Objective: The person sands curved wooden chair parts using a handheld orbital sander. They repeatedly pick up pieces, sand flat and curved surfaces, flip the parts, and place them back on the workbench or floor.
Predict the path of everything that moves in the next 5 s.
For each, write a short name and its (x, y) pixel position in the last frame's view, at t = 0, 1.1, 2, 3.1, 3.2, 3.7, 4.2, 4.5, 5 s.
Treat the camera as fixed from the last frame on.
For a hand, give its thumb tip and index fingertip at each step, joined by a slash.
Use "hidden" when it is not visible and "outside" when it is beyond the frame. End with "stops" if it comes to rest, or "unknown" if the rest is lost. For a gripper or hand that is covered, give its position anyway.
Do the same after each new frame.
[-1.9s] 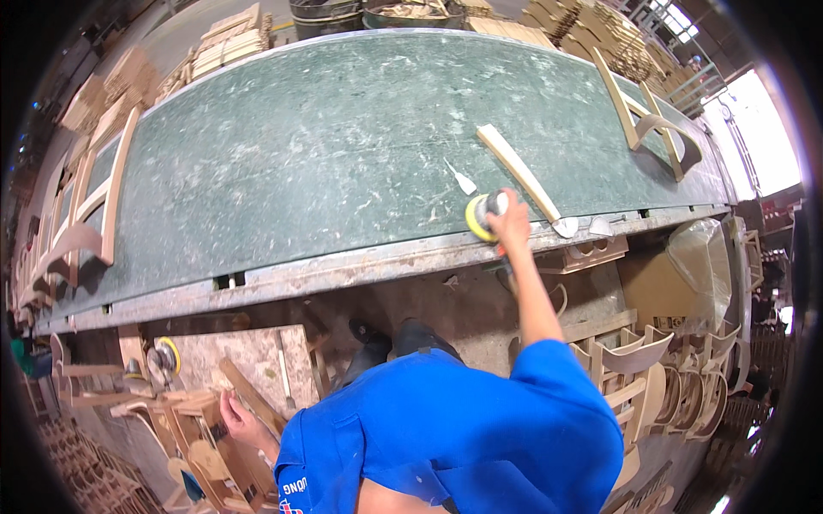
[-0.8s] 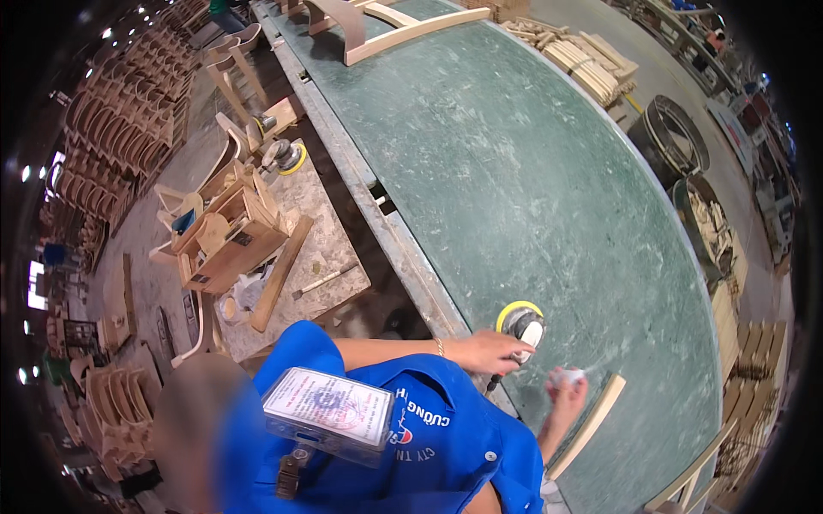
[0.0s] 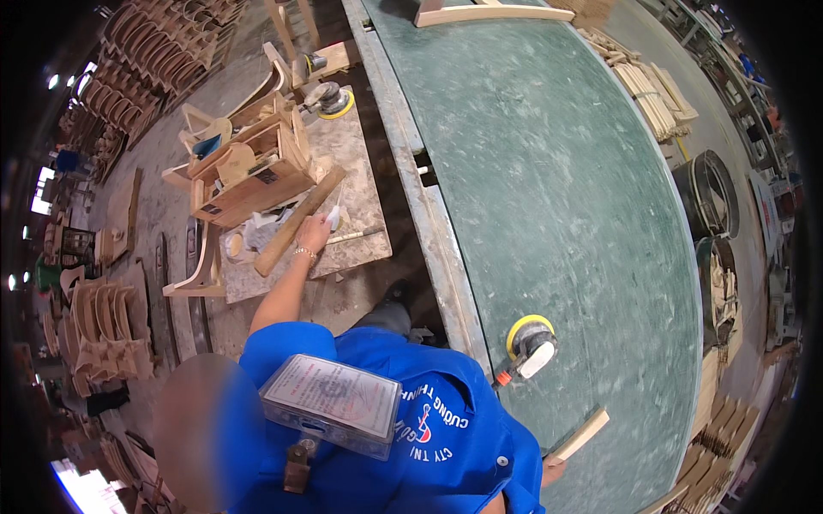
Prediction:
orbital sander with yellow pad: (531, 346) (531, 346) (531, 346) (531, 346) (531, 346) (534, 351) (536, 353) (690, 308) (620, 24)
wooden chair back frame with curved backrest: (469, 9) (469, 9) (465, 13) (573, 127) (594, 122) (573, 184) (582, 176) (577, 151) (564, 183)
pale curved wooden slat: (579, 437) (336, 151) stops
left hand: (334, 220)/(331, 218) (386, 121)/(378, 108) (416, 102)/(398, 90) outside/(616, 33) (606, 66)/(640, 75) (519, 300)/(579, 236) (537, 289)/(597, 220) (539, 266)/(597, 216) (539, 276)/(584, 226)
right hand: (555, 452)/(567, 459) (376, 164)/(371, 168) (460, 36)/(493, 22) (472, 327)/(506, 305) (500, 333)/(523, 318) (539, 361)/(560, 357) (539, 359)/(575, 352) (669, 342)/(740, 305) (609, 39)/outside

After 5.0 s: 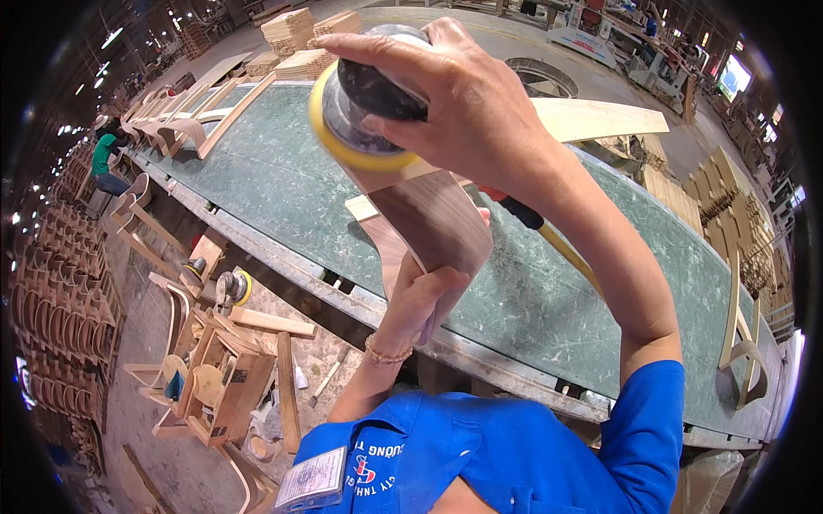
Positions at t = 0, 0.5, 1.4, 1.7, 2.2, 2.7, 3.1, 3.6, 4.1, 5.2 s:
orbital sander with yellow pad: (375, 99) (354, 102) (529, 135) (415, 131) (545, 129) (496, 150) (495, 171) (550, 196) (667, 159) (599, 317)
wooden chair back frame with curved backrest: (431, 212) (447, 208) (438, 184) (442, 227) (446, 186) (453, 215) (448, 237) (597, 146) (618, 204) (471, 188)
left hand: (466, 279)/(463, 224) (473, 280)/(469, 226) (474, 277)/(475, 231) (475, 282)/(480, 239) (486, 293)/(485, 243) (486, 290)/(488, 258) (483, 303)/(487, 263) (478, 300)/(475, 252) (502, 302)/(491, 221) (368, 61)/(422, 62)
right hand: (377, 119)/(331, 60) (357, 125)/(330, 43) (547, 171)/(530, 84) (456, 202)/(398, 129) (565, 159)/(563, 82) (526, 185)/(478, 107) (537, 218)/(488, 140) (511, 251)/(488, 186) (657, 164)/(669, 121) (553, 295)/(566, 280)

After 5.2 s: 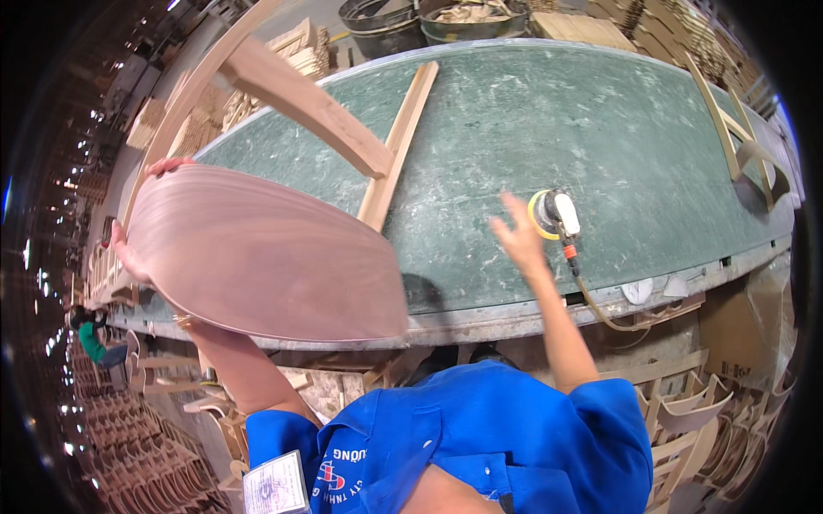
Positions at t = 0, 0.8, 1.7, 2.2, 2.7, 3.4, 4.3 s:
wooden chair back frame with curved backrest: (276, 231) (339, 256) (280, 309) (266, 297) (280, 285) (447, 248) outside
left hand: (122, 228)/(161, 165) (208, 283)/(226, 264) (143, 303)/(167, 275) (142, 301)/(160, 270) (148, 306)/(171, 279) (287, 313)/(301, 291) (156, 267)/(155, 223)
right hand: (492, 222)/(498, 197) (427, 206)/(431, 209) (353, 247)/(349, 239) (345, 237)/(340, 231) (381, 205)/(368, 203) (617, 215)/(614, 177) outside

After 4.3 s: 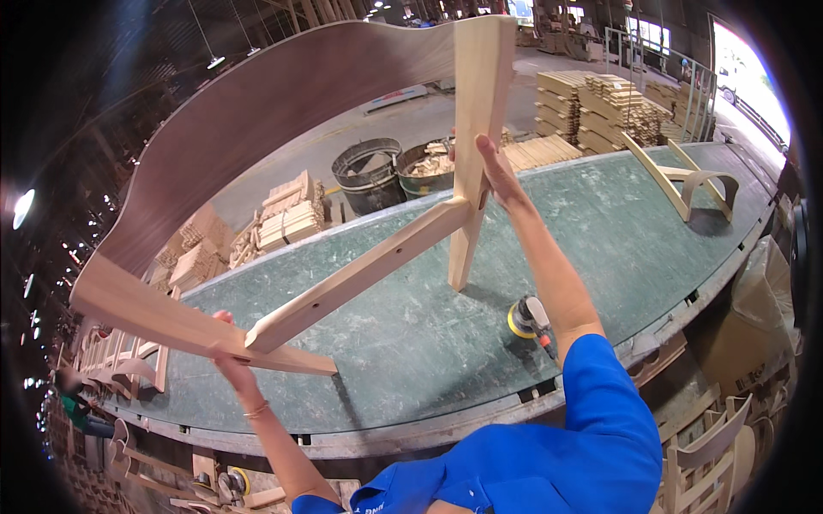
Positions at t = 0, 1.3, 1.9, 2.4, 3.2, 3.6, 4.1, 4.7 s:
orbital sander with yellow pad: (529, 319) (529, 319) (529, 319) (529, 319) (529, 319) (526, 312) (522, 305) (518, 297)
wooden chair back frame with curved backrest: (309, 128) (308, 144) (555, 256) (638, 402) (496, 446) (505, 446) (491, 449) (475, 457)
left hand: (194, 344)/(193, 314) (205, 299)/(208, 301) (432, 394)/(429, 366) (607, 451)/(609, 434) outside/(424, 513) outside outside outside
right hand: (474, 134)/(449, 136) (379, 121)/(392, 98) (644, 9)/(557, 14) (728, 396)/(695, 396) (602, 439)/(590, 439) (599, 447)/(590, 450) (582, 400)/(578, 395) (519, 281)/(519, 253)

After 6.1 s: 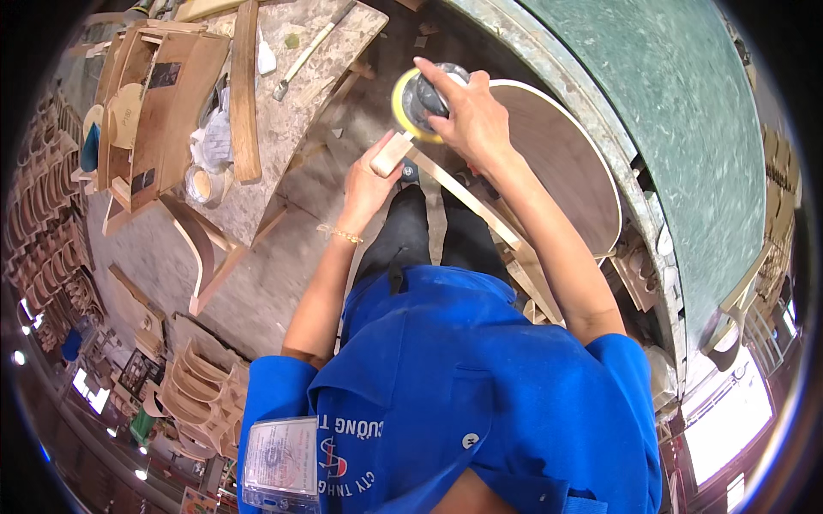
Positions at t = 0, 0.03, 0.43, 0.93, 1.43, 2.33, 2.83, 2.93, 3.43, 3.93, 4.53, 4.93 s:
orbital sander with yellow pad: (428, 102) (426, 108) (411, 125) (567, 293) (584, 326) (598, 288) (585, 308) (583, 319) (591, 311) (681, 161) (681, 151) (681, 151)
wooden chair back frame with curved backrest: (547, 161) (547, 161) (538, 157) (535, 162) (535, 160) (533, 159) (532, 157) (532, 157) (527, 154) (546, 164) (531, 146) (552, 166)
long brown wooden stick: (244, 90) (244, 90) (244, 90) (244, 90) (244, 90) (244, 90) (244, 90) (244, 90) (244, 90) (244, 90) (244, 90) (245, 66)
thin metal chisel: (311, 49) (311, 49) (311, 49) (311, 49) (311, 49) (311, 49) (311, 49) (311, 49) (311, 49) (311, 49) (264, 85) (239, 108)
left hand: (403, 165)/(390, 135) (403, 166)/(389, 136) (393, 165)/(386, 147) (385, 126)/(376, 129) (385, 126)/(378, 130) (389, 123)/(385, 132) (388, 122)/(379, 128) (389, 122)/(378, 126) (391, 132)/(383, 125) (399, 120)/(395, 115) (314, 50)/(300, 43) (259, 113)/(230, 116)
right hand: (435, 122)/(422, 65) (433, 125)/(420, 68) (413, 142)/(401, 87) (542, 299)/(575, 266) (571, 331)/(603, 315) (584, 292)/(613, 274) (577, 316)/(606, 295) (575, 325)/(606, 307) (584, 324)/(616, 304) (680, 169)/(708, 162) (565, 146)/(566, 110) (528, 174)/(531, 141)

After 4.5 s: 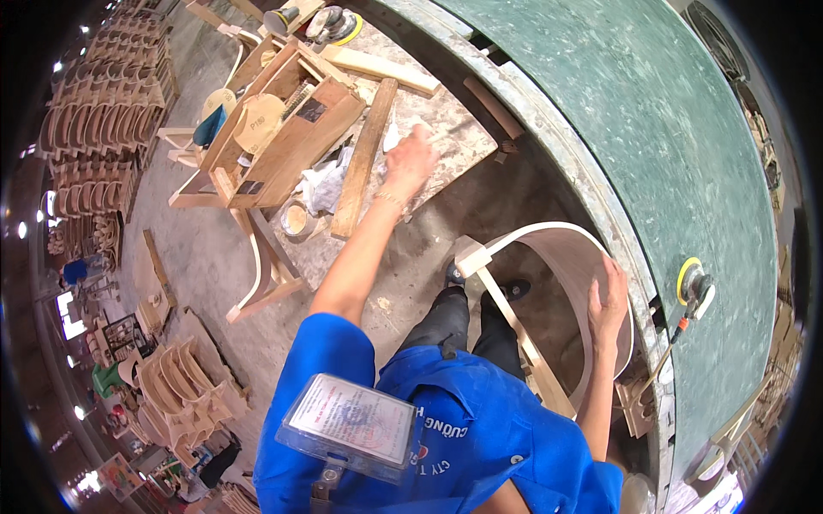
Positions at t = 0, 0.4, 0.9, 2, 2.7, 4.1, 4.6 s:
wooden chair back frame with curved backrest: (572, 276) (585, 296) stops
long brown wooden stick: (364, 157) (370, 136) (370, 173) (600, 475) (558, 481) (533, 470) (532, 468)
thin metal chisel: (385, 162) (356, 171) (352, 190) (586, 453) (623, 381) (615, 393) (615, 394)
left hand: (431, 149)/(420, 137) (368, 182)/(341, 173) (368, 189)/(363, 192) (579, 441)/(573, 439) (606, 388)/(611, 372) (591, 402)/(594, 398) (589, 404)/(592, 400)
right hand: (599, 282)/(607, 254) (567, 299)/(576, 274) (534, 310)/(545, 291) (592, 471)/(597, 458) (556, 479)/(558, 472) (528, 468)/(531, 465) (527, 467)/(531, 463)

